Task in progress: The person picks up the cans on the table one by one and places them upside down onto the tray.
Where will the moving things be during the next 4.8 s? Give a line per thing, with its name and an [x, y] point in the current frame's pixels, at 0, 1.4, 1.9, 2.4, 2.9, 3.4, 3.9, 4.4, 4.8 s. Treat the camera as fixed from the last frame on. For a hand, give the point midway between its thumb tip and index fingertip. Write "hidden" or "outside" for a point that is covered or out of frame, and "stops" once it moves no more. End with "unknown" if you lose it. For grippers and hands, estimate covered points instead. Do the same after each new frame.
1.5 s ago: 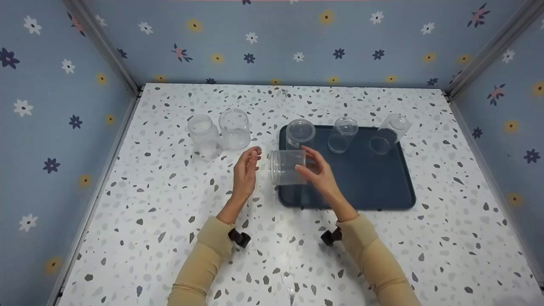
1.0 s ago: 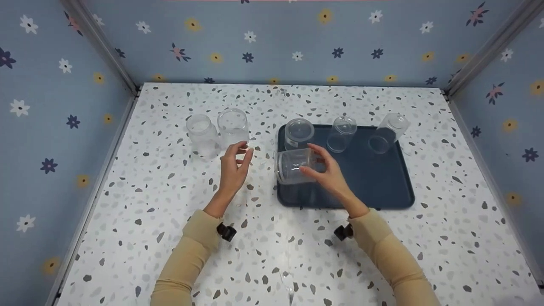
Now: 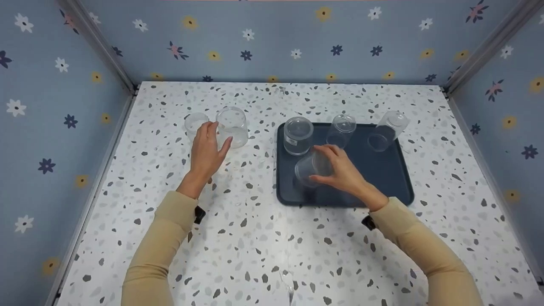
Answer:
clear wide plastic jar: [314, 168] [364, 171] [380, 171] [390, 171] stops
tall clear plastic bottle: [201, 134] [201, 134] [201, 134] [201, 134] [202, 134] [202, 134] [205, 138] [215, 145] [224, 149]
left hand: [219, 126] [207, 118] [205, 115] [203, 114] [201, 115] [200, 117] [202, 121] [211, 127] [217, 131]
right hand: [306, 158] [355, 158] [369, 157] [379, 156] [383, 158] [382, 157] [382, 156] [377, 152] [369, 149]

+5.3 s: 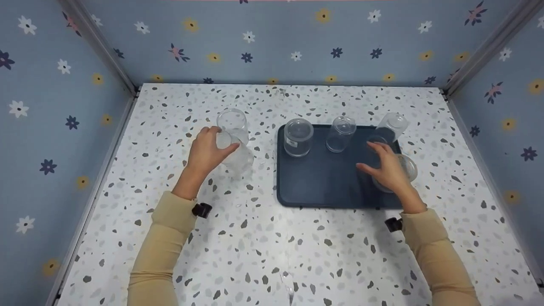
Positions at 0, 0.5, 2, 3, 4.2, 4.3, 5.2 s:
tall clear plastic bottle: [232, 151] [243, 151] [274, 157] [295, 164] [304, 172] [304, 172] [319, 174]
left hand: [224, 134] [230, 135] [246, 145] [265, 151] [275, 158] [275, 157] [256, 145]
right hand: [357, 150] [349, 152] [328, 160] [321, 160] [317, 163] [317, 162] [326, 161]

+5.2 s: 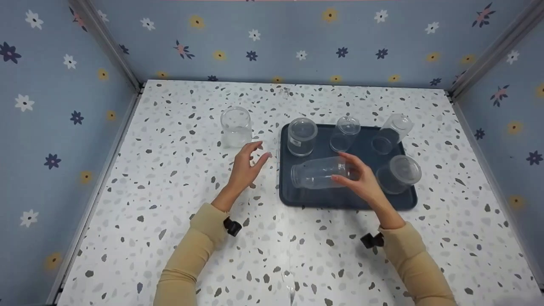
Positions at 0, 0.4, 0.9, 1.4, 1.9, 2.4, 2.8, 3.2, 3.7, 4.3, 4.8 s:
tall clear plastic bottle: [322, 173] [331, 174] [340, 178] [348, 178] [353, 174] stops
left hand: [260, 144] [250, 131] [243, 123] [240, 116] [236, 113] [237, 112] [234, 112] [235, 112] [235, 112] [233, 114] [238, 117]
right hand: [330, 161] [335, 162] [338, 164] [344, 164] [347, 159] [345, 155] [344, 156] [344, 158] [344, 160] [341, 154] [333, 142]

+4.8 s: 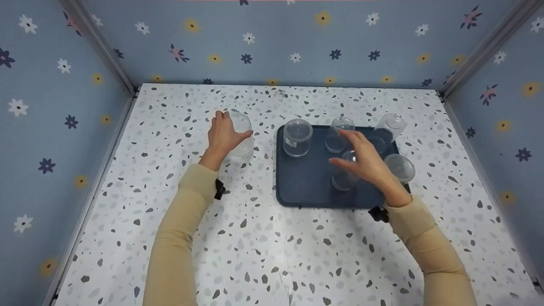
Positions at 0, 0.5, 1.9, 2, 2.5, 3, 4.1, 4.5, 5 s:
clear wide plastic jar: [238, 136] [248, 136] [279, 150] [281, 152] [286, 156] [289, 158] [300, 167] [301, 169] [302, 171]
left hand: [234, 119] [241, 121] [254, 139] [256, 140] [262, 144] [263, 146] [249, 148] [250, 147] [249, 141]
right hand: [328, 141] [322, 142] [297, 148] [297, 148] [297, 150] [297, 149] [298, 157] [294, 159] [290, 161]

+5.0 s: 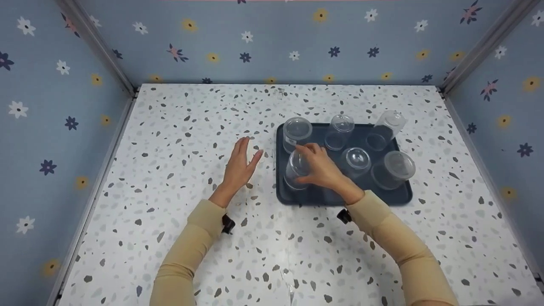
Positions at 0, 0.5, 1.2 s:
left hand: [249, 140] [247, 130] [247, 123]
right hand: [289, 160] [288, 160] [289, 146]

